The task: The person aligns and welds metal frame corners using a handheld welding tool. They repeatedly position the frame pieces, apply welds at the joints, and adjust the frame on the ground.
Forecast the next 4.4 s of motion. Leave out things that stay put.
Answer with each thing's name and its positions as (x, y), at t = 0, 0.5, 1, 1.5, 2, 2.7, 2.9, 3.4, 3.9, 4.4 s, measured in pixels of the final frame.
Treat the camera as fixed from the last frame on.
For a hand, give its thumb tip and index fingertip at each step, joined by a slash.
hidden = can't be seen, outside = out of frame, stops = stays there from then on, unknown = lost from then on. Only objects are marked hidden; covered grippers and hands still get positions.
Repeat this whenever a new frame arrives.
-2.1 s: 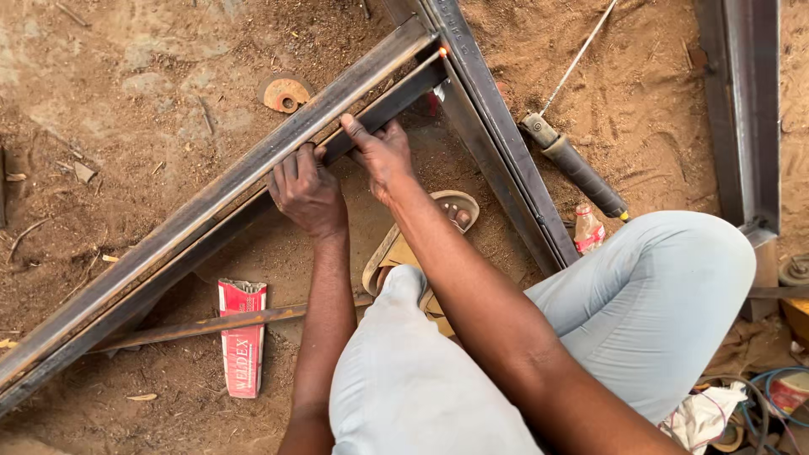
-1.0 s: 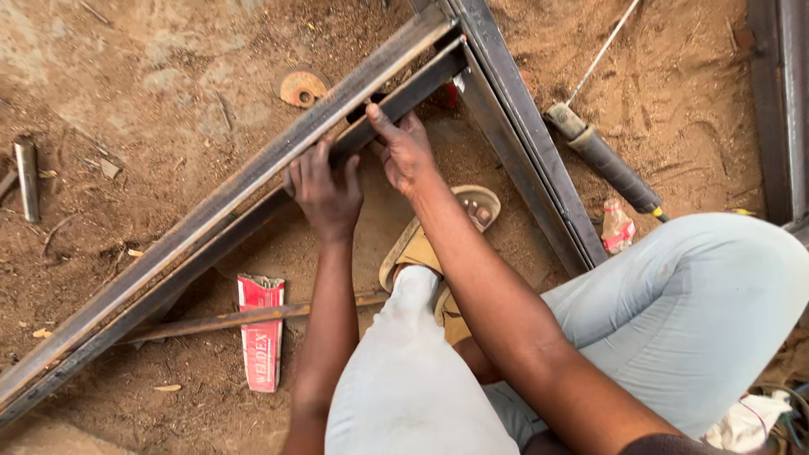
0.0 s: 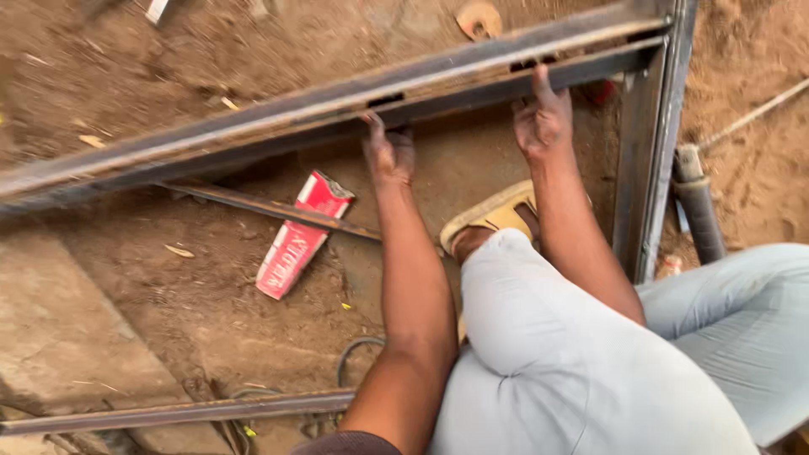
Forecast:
long dark angle iron bar: (272, 147) (365, 127) (384, 143) (656, 142) (560, 139) (550, 99) (561, 112) (481, 147) (642, 197) (642, 197)
left hand: (357, 93)/(371, 77) (357, 103)/(368, 80) (360, 91)/(365, 73) (419, 116)/(399, 153) (451, 118)/(459, 34) (451, 111)/(459, 40) (435, 109)/(441, 40) (422, 94)/(438, 15) (524, 155)/(508, 133) (574, 125)/(562, 131)
right hand: (539, 32)/(546, 14) (554, 18)/(552, 20) (561, 29)/(561, 34) (565, 46)/(558, 46) (532, 59)/(532, 56) (516, 54)/(517, 51) (518, 52)/(518, 53) (591, 274)/(559, 250) (614, 320)/(593, 276) (580, 309)/(594, 266)

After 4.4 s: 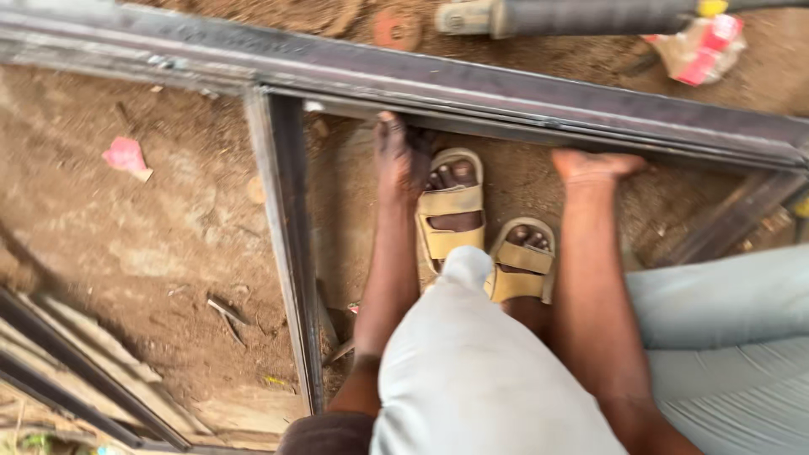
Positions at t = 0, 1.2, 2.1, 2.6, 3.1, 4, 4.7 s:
welding electrode holder: (569, 15) (569, 15) (569, 15) (569, 15) (565, 14) (557, 13) outside
short rusty angle iron bar: (339, 354) hidden hidden hidden hidden (389, 318) outside
left hand: (379, 110)/(399, 95) (396, 127)/(428, 114) (439, 128)/(443, 146) (443, 124)/(445, 139) (461, 132)/(455, 158) (378, 292)/(403, 299) outside
right hand: (655, 149)/(619, 86) (685, 126)/(653, 123) (656, 135)/(641, 151) (657, 129)/(648, 145) (713, 109)/(659, 125) (510, 52)/outside outside

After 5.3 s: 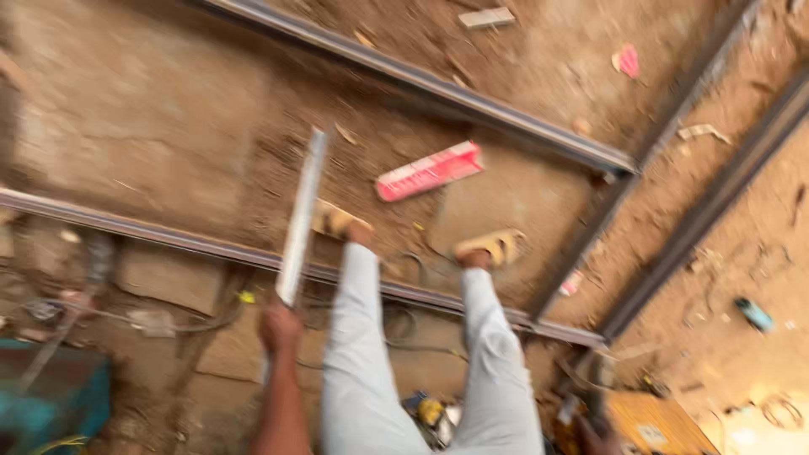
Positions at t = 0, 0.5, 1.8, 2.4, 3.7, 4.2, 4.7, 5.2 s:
welding electrode holder: (598, 394) (448, 215) outside outside outside stops
short rusty angle iron bar: (300, 221) (50, 119) outside outside (17, 75) (7, 70) (33, 64) (25, 64)
left hand: (302, 298)/(272, 282) (115, 283)/(104, 280) outside outside outside/(3, 91) outside outside/(24, 92) outside/(27, 89)
right hand: (573, 398)/(581, 398) (434, 238)/(460, 219) outside outside outside outside outside outside

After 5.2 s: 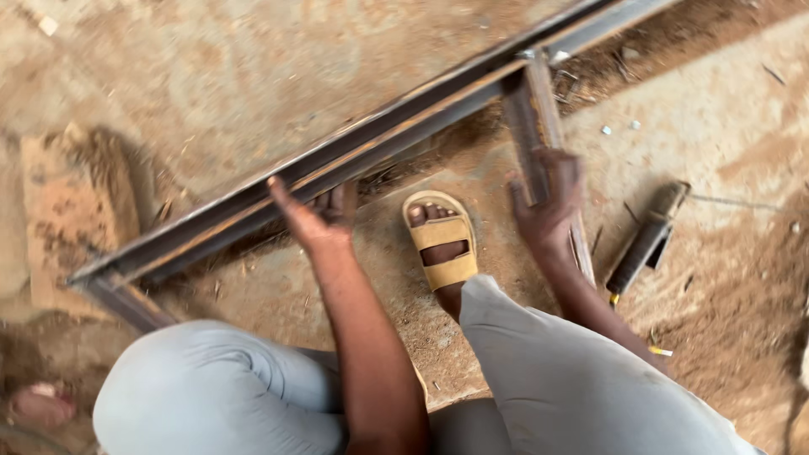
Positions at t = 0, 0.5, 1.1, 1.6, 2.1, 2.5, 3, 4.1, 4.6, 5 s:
short rusty angle iron bar: (322, 179) (330, 156) (329, 157) (324, 171) (345, 157) (351, 151) (356, 146) (360, 145) (354, 151) (347, 149)
left hand: (267, 184)/(280, 180) (263, 182)/(278, 188) (246, 177)/(258, 182) (221, 198)/(238, 198) (285, 173)/(284, 180) (306, 162)/(303, 178) (328, 158)/(315, 168) (321, 149)/(323, 153) (319, 156)/(325, 156) (323, 148)/(327, 151)
right hand: (511, 177)/(540, 152) (443, 82)/(440, 78) (435, 87)/(431, 83) (408, 107)/(411, 111) (398, 121)/(406, 124) (480, 104)/(482, 104) (487, 88)/(474, 91) (490, 85)/(470, 85) (487, 89)/(473, 93) (489, 122)/(468, 118)

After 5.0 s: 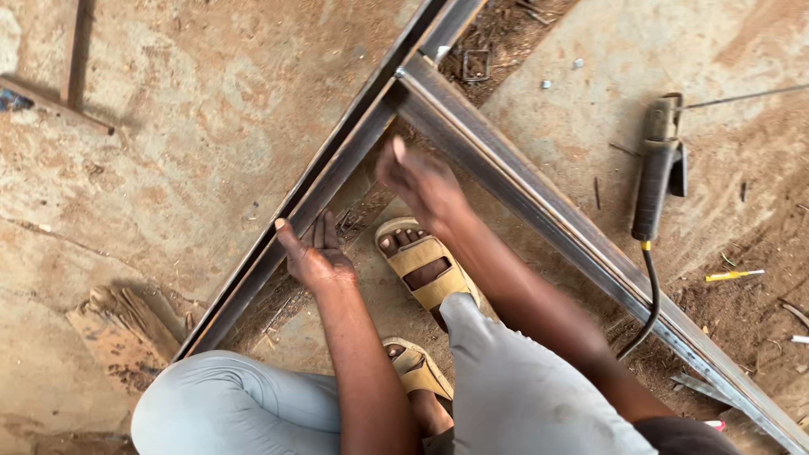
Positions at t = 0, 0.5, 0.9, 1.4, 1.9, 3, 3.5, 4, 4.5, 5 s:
welding electrode holder: (656, 167) (657, 165) (681, 160) (753, 202) (671, 310) (529, 287) stops
left hand: (275, 226)/(292, 218) (273, 219)/(287, 209) (278, 212)/(293, 204) (291, 198)/(299, 198) (293, 189)/(309, 192) (298, 190)/(305, 208) (296, 188)/(304, 206) (300, 190)/(304, 216) (291, 185)/(309, 193) (295, 186)/(303, 194)
right hand: (397, 146)/(385, 144) (622, 185)/(674, 189) (641, 180)/(690, 182) (741, 240)/(786, 151) (579, 331)/(612, 290) (485, 312)/(527, 259) (485, 314)/(528, 257) (486, 313)/(528, 260) stops

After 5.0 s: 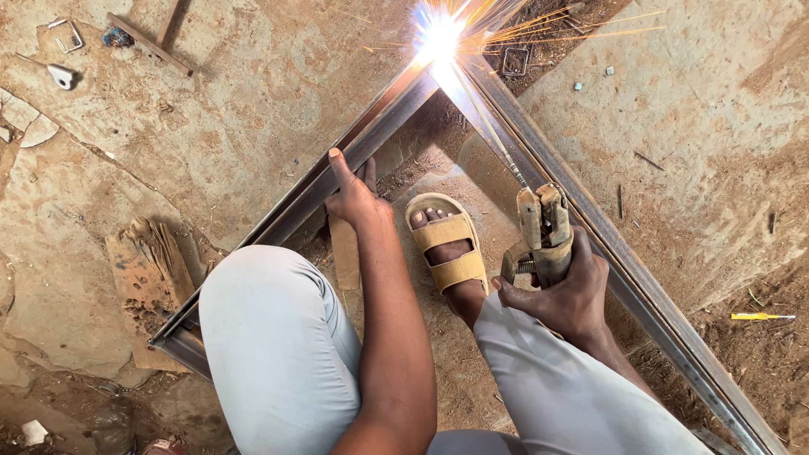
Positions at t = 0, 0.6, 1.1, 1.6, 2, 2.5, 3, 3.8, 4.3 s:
welding electrode holder: (549, 246) (546, 244) (542, 251) (538, 247) (535, 251) (530, 261) (681, 139) (580, 168) (499, 191)
short rusty angle iron bar: (331, 177) (331, 177) (331, 177) (329, 178) (326, 182) (320, 189) (336, 180) (156, 330) (250, 248)
left hand: (334, 151)/(339, 167) (333, 150)/(326, 165) (332, 153)/(345, 163) (328, 153)/(333, 170) (330, 158)/(338, 167) (320, 165)/(327, 172) (355, 144)/(352, 153) outside (280, 231)/(296, 234)
right hand: (500, 281)/(547, 238) (499, 279)/(546, 245) (497, 282)/(543, 240) (490, 277)/(537, 242) (486, 279)/(530, 237) (477, 290)/(521, 245) (632, 168)/(691, 159) (589, 80)/(614, 49) (371, 132)/(350, 113)

